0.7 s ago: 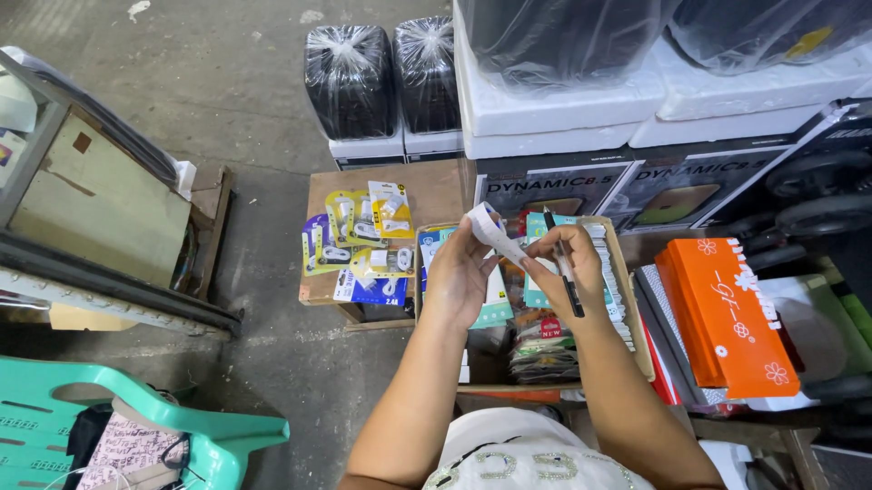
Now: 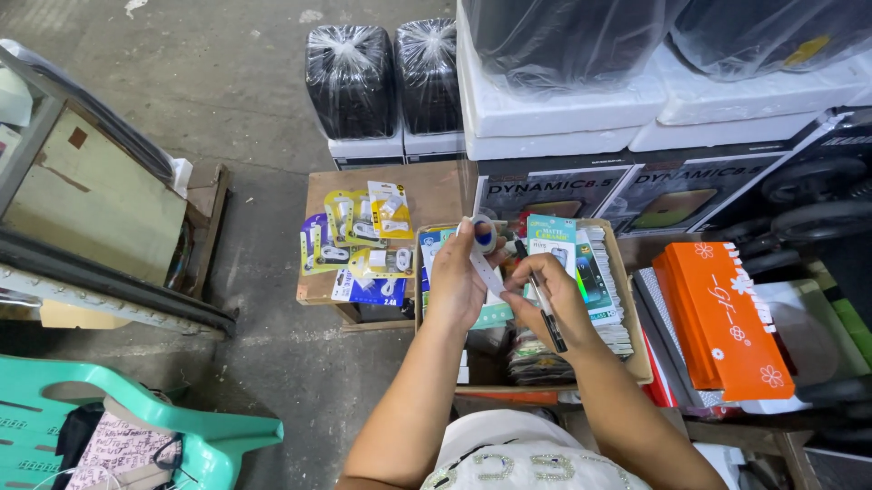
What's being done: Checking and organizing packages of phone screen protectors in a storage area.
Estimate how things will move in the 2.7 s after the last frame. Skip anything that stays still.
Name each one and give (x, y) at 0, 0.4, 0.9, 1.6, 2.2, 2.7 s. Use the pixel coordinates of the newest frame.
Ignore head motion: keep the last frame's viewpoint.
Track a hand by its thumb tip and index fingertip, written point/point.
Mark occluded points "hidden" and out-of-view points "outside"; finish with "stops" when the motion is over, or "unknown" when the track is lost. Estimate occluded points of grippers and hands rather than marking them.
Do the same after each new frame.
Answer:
roll of white sticker labels: (481, 238) (499, 244) (508, 251) (524, 239) (488, 254) (484, 261)
black pen: (541, 297) (575, 266) (564, 266) (558, 269) (549, 275) (555, 270)
left hand: (462, 225)/(482, 228) (472, 231)/(498, 237) (504, 244)/(521, 244) (518, 257)/(525, 242) (485, 258)/(499, 229) (476, 263)/(490, 233)
right hand: (504, 300)/(517, 277) (536, 266)/(554, 240) (520, 278)/(542, 241) (526, 265)/(545, 247) (514, 275)/(525, 256) (518, 265)/(529, 251)

